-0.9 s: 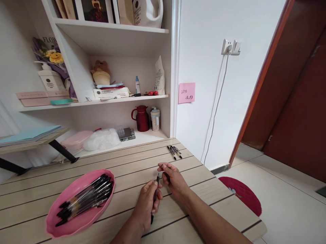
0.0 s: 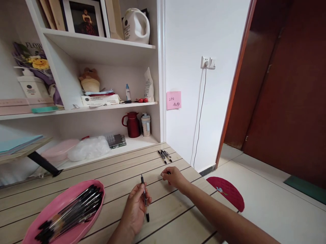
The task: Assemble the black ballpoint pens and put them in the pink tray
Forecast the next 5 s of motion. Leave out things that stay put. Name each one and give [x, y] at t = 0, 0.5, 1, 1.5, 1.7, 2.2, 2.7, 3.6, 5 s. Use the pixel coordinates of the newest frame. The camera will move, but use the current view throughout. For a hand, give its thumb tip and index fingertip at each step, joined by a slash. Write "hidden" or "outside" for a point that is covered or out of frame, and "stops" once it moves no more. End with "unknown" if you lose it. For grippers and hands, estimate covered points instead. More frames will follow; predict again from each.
clear pen cap with black clip: [167, 173] hidden hidden hidden hidden hidden hidden hidden [180, 165]
left hand: [146, 187]/[145, 185] [150, 187]/[149, 186] [151, 187]/[150, 187] stops
right hand: [161, 175]/[162, 178] [182, 168]/[181, 167] [180, 169]/[181, 167] [179, 168]/[182, 167] [179, 167]/[182, 167] [185, 169]/[185, 170] [186, 170]/[189, 172] [177, 165]/[178, 162] [182, 175]/[181, 176]

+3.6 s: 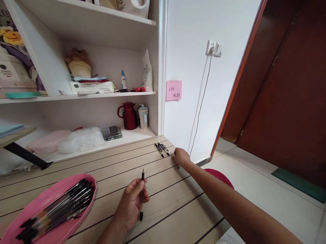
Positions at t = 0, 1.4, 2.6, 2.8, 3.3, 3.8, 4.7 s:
black ballpoint pen: [142, 196] [142, 196] [142, 196] [142, 196] [142, 196] [150, 190] [180, 166]
left hand: [145, 183]/[146, 180] [146, 183]/[147, 182] [146, 182]/[147, 182] [146, 183]/[148, 181] [146, 183]/[147, 181] [148, 186]/[148, 181] [152, 188]/[153, 185]
right hand: [174, 158]/[175, 155] [179, 169]/[177, 170] [183, 166]/[184, 167] [184, 167]/[184, 167] [183, 166]/[184, 167] [160, 206]/[161, 207] [185, 174]/[188, 178]

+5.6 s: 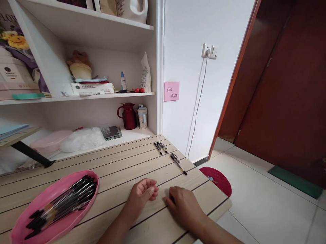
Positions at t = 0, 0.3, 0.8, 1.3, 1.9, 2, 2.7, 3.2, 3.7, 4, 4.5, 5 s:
clear pen cap with black clip: hidden hidden hidden [146, 186] [151, 184] [152, 184] [159, 175] [170, 184] [176, 173] [176, 173] [175, 172] [173, 167]
left hand: [155, 188]/[157, 184] [134, 183]/[139, 172] [70, 200]/[69, 201] [140, 201]/[138, 199] [149, 197]/[150, 197] [149, 197]/[152, 196] [148, 199]/[151, 189] stops
right hand: [168, 197]/[172, 202] [168, 200]/[172, 206] [166, 202]/[172, 208] [149, 184]/[149, 183] [148, 178]/[150, 185] [149, 177]/[151, 185] [157, 170]/[159, 172] [172, 187]/[169, 186] [176, 175]/[178, 174] [179, 177]/[179, 176] [177, 175]/[178, 175] [175, 170]/[177, 170]

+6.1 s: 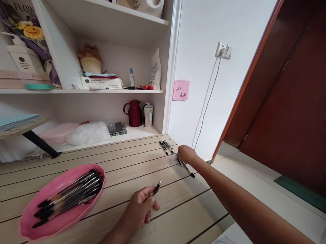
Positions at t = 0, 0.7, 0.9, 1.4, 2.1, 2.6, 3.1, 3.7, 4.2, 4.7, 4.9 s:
black ballpoint pen: [154, 193] [154, 194] [153, 194] [154, 195] [152, 194] [151, 192] [149, 195] [148, 197] [147, 201] stops
small silver pen tip cone: [160, 182] [161, 182] [161, 182] [161, 182] [159, 181] [156, 178] [155, 178] [154, 178] [162, 162] hidden hidden
right hand: [179, 157]/[179, 157] [181, 164]/[182, 164] [181, 163]/[182, 164] [180, 161]/[183, 163] [162, 170]/[162, 180] [154, 175]/[155, 181] [154, 177]/[153, 179] [155, 176]/[152, 178] [164, 162]/[163, 162] [188, 167]/[186, 169] [187, 167]/[186, 169]

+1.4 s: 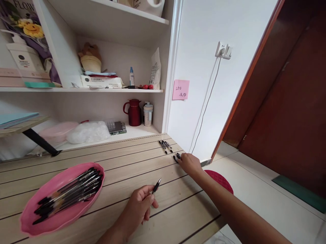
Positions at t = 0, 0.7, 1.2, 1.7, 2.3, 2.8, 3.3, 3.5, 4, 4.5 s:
black ballpoint pen: [153, 192] [152, 192] [151, 190] [150, 193] [148, 195] [146, 199] [147, 201] [147, 200] [147, 200] [159, 191]
small silver pen tip cone: [160, 180] [159, 179] [155, 176] [155, 176] [154, 176] [161, 160] hidden hidden hidden hidden
left hand: [155, 195]/[158, 188] [154, 194]/[156, 191] [154, 191]/[156, 189] [154, 190]/[156, 187] [153, 189]/[155, 186] [152, 189]/[154, 188] [153, 190]/[155, 189] [153, 190]/[155, 188] [153, 190]/[156, 188] [157, 184]/[156, 178]
right hand: [180, 160]/[183, 162] [162, 168]/[161, 179] [154, 173]/[154, 179] [154, 175]/[153, 177] [154, 174]/[151, 176] [163, 160]/[162, 160] [187, 166]/[185, 168] [186, 166]/[185, 168] [186, 167]/[186, 167] [169, 206]/[169, 206]

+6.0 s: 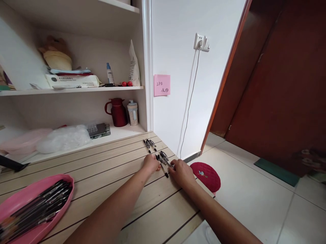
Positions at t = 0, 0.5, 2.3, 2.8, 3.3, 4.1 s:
right hand: [171, 168]/[172, 168] [172, 168]/[171, 167] outside/[151, 243] [133, 238]/outside [134, 236]/[139, 243] [125, 164]/[122, 172]

